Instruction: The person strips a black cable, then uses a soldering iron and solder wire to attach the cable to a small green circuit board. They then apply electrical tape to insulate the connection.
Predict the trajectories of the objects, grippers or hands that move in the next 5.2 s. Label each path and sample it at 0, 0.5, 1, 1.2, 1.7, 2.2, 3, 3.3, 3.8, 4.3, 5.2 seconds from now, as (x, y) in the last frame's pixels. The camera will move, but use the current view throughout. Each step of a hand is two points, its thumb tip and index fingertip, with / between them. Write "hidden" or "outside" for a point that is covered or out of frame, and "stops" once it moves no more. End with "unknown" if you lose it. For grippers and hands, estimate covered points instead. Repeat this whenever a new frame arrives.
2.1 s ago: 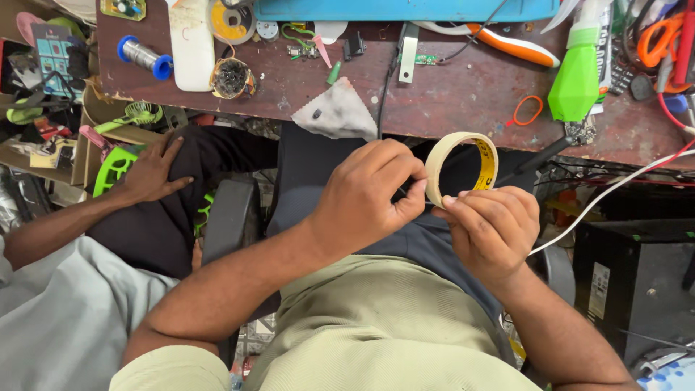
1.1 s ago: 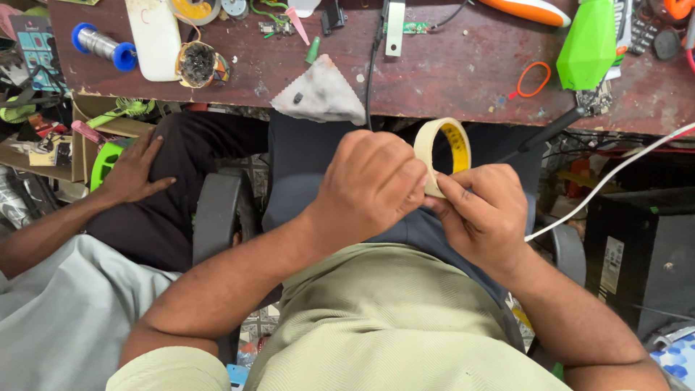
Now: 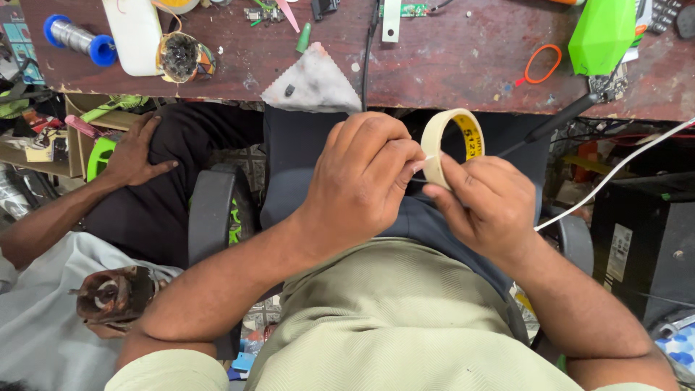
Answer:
masking tape roll: (453, 148) (449, 150) (452, 154) (459, 146) (442, 167) hidden hidden outside outside outside hidden
small piece of masking tape: hidden (419, 177) (407, 186) (407, 178) (385, 185) (405, 133) (421, 160) (452, 123) outside outside (510, 21)
left hand: (420, 165)/(414, 155) (424, 177)/(404, 176) (420, 175)/(399, 182) (417, 174)/(405, 176) (385, 134)/(353, 132) (330, 111)/(355, 86) (405, 117)/(391, 99) (397, 49)/(388, 3) (388, 52)/outside (387, 29)/(388, 9) (402, 49)/outside
right hand: (424, 188)/(437, 159) (425, 194)/(430, 153) (425, 187)/(423, 159) (426, 179)/(425, 153) (405, 191)/(410, 177) outside (430, 153)/(420, 147) (445, 145)/(459, 111) (439, 34)/outside (436, 29)/outside (474, 76)/outside

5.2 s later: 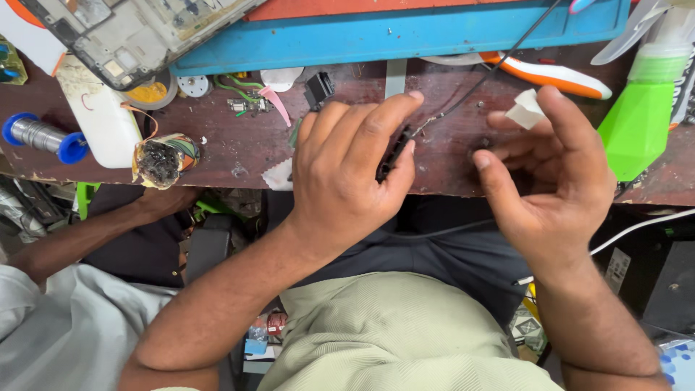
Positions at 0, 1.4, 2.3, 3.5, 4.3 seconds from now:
small piece of masking tape: (526, 110) (519, 162) (489, 165) (488, 160) (478, 151)
small green circuit board with black casing and cable: (418, 129) (455, 150) (467, 155) (459, 168) (456, 161)
left hand: (406, 142)/(411, 99) (446, 163)/(431, 131) (451, 169)/(443, 130) (464, 176)/(462, 135) (458, 170)/(460, 150)
right hand: (482, 156)/(544, 95) (525, 160)/(530, 144) (495, 159)/(596, 74) (494, 170)/(590, 115) (488, 165)/(638, 98)

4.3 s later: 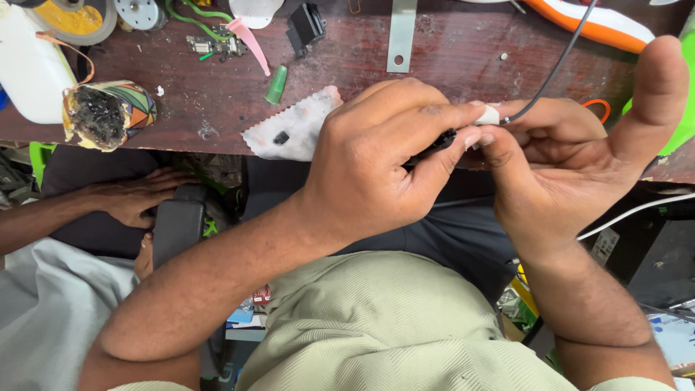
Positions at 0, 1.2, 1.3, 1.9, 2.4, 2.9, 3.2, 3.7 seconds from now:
small piece of masking tape: (488, 115) (485, 119) (484, 110) (469, 120) (488, 115) (482, 113) (478, 120) (475, 116)
small green circuit board with black casing and cable: (462, 126) (465, 118) (466, 117) (447, 123) (453, 130) (458, 127) stops
left hand: (467, 136)/(473, 110) (464, 121)/(461, 99) (466, 124)/(464, 101) (469, 136)/(457, 79) (460, 146)/(469, 117) (445, 149)/(465, 116) (446, 143)/(460, 108) (445, 140)/(454, 111)
right hand: (494, 133)/(672, 60) (486, 154)/(587, 122) (483, 144)/(579, 104) (492, 129)/(575, 70) (494, 117)/(582, 58) (492, 118)/(567, 51) (489, 118)/(569, 44) (493, 118)/(580, 32)

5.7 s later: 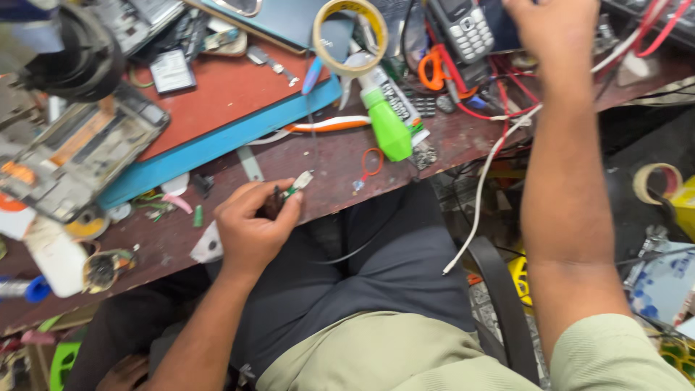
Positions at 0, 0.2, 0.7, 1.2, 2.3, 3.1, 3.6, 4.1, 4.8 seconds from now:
small piece of masking tape: (303, 179) (308, 177) (320, 171) (323, 172) (308, 183) (291, 172) (300, 179) stops
small green circuit board with black casing and cable: (290, 191) (296, 189) (310, 180) (312, 180) (296, 193) (282, 185) (292, 189) stops
smartphone in clear case: hidden (520, 31) (435, 157) hidden hidden hidden hidden hidden hidden
left hand: (296, 193)/(288, 182) (301, 191)/(295, 180) (313, 188)/(306, 176) (313, 188)/(308, 177) (300, 195)/(293, 182) (287, 190)/(278, 172) (292, 193)/(287, 176) (293, 193)/(282, 175) (286, 192)/(281, 179)

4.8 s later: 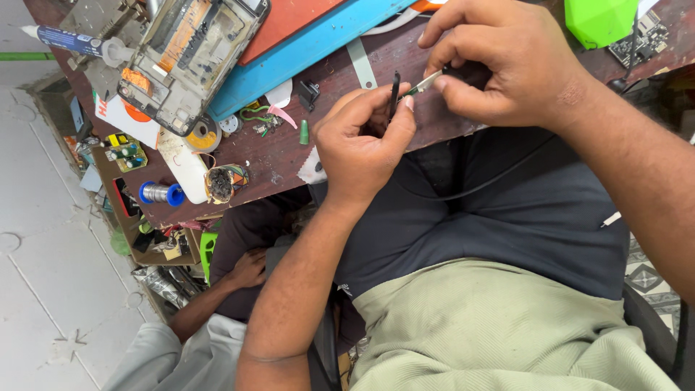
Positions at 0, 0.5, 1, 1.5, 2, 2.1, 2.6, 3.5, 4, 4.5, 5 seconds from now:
small piece of masking tape: (429, 80) (428, 81) (429, 78) (433, 77) (437, 77) (439, 76) (438, 75) (424, 74) (418, 78) (407, 80) (409, 79)
small green circuit board with black casing and cable: (414, 91) (414, 95) (413, 92) (415, 91) (420, 92) (423, 93) (421, 92) (414, 86) (408, 99) (402, 103) (410, 101)
left hand: (407, 101)/(403, 84) (412, 109)/(403, 91) (406, 108)/(399, 85) (407, 105)/(398, 84) (415, 107)/(406, 85) (417, 108)/(407, 86) (417, 107)/(407, 84) (403, 107)/(396, 94) (411, 118)/(412, 108) (402, 123)/(421, 105) (433, 127)/(430, 103)
right hand: (435, 80)/(439, 68) (430, 88)/(434, 73) (440, 80)/(433, 45) (450, 76)/(433, 19) (432, 79)/(441, 68) (436, 78)/(441, 69) (441, 76)/(440, 65) (428, 89)/(424, 58) (435, 75)/(445, 48) (426, 76)/(425, 72) (417, 79)/(415, 79)

